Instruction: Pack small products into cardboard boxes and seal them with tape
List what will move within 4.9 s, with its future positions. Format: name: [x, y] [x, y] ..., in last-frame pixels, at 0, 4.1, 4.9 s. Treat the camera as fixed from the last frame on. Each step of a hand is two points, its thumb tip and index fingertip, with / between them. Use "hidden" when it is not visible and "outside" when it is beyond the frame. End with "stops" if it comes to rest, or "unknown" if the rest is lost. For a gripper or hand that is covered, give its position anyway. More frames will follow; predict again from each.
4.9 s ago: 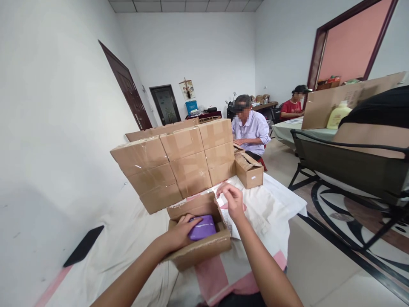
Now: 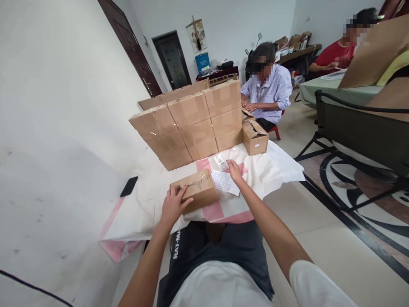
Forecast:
small cardboard box: [195, 191] [179, 175] [179, 175]
left hand: [190, 198]/[186, 185] [223, 171]/[223, 162] [226, 170]/[221, 156]
right hand: [228, 163]/[224, 163] [221, 163]/[228, 168] [218, 164]/[226, 168]

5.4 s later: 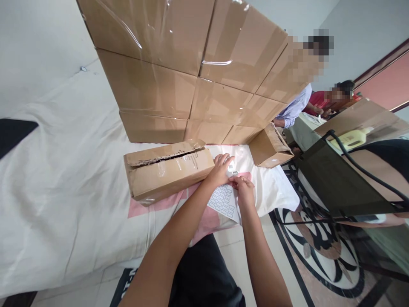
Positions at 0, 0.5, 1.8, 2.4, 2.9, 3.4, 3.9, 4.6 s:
piece of clear tape: hidden hidden hidden [139, 140] [159, 152] [161, 157] stops
left hand: [233, 177]/[234, 159] [235, 175]/[234, 156] [259, 176]/[249, 177] [142, 146]/[127, 135] [156, 161]/[147, 156] [159, 166]/[156, 158] [158, 162]/[154, 153] [157, 166]/[159, 156]

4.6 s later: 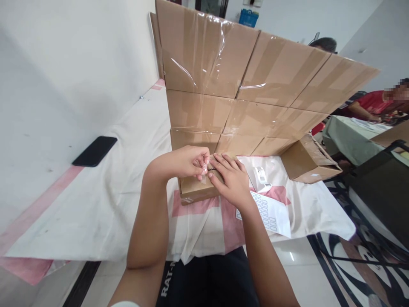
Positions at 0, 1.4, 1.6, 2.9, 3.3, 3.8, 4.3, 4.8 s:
small cardboard box: [206, 182] [206, 184] [206, 185] [205, 184] [205, 183] [205, 179] [205, 178] [202, 174]
white sheet of sticker labels: [268, 213] [268, 213] [268, 213] [268, 213] [268, 213] [268, 213] [268, 213] [255, 210]
left hand: [204, 175]/[205, 167] [206, 177]/[206, 169] [209, 179]/[210, 172] [206, 177]/[209, 171] [204, 177]/[205, 168] [205, 170]/[199, 162] [203, 160]/[198, 158] [260, 181]/[258, 186]
right hand: [211, 173]/[210, 161] [211, 173]/[210, 161] [212, 173]/[210, 163] [211, 173]/[210, 162] [211, 173]/[211, 161] [212, 172]/[212, 160] [212, 171]/[211, 160] [254, 209]/[268, 197]

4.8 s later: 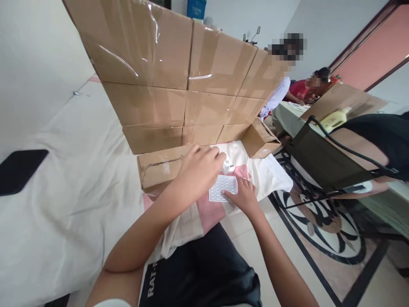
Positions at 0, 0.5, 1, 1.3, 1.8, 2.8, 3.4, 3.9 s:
white sheet of sticker labels: [223, 188] [226, 200] [230, 206] stops
left hand: [216, 162]/[217, 167] [230, 187]/[229, 185] [228, 193]/[231, 186] [230, 194]/[232, 188] [231, 195]/[231, 192] stops
right hand: [223, 188]/[233, 175] [233, 192]/[233, 180] [235, 193]/[229, 187] stops

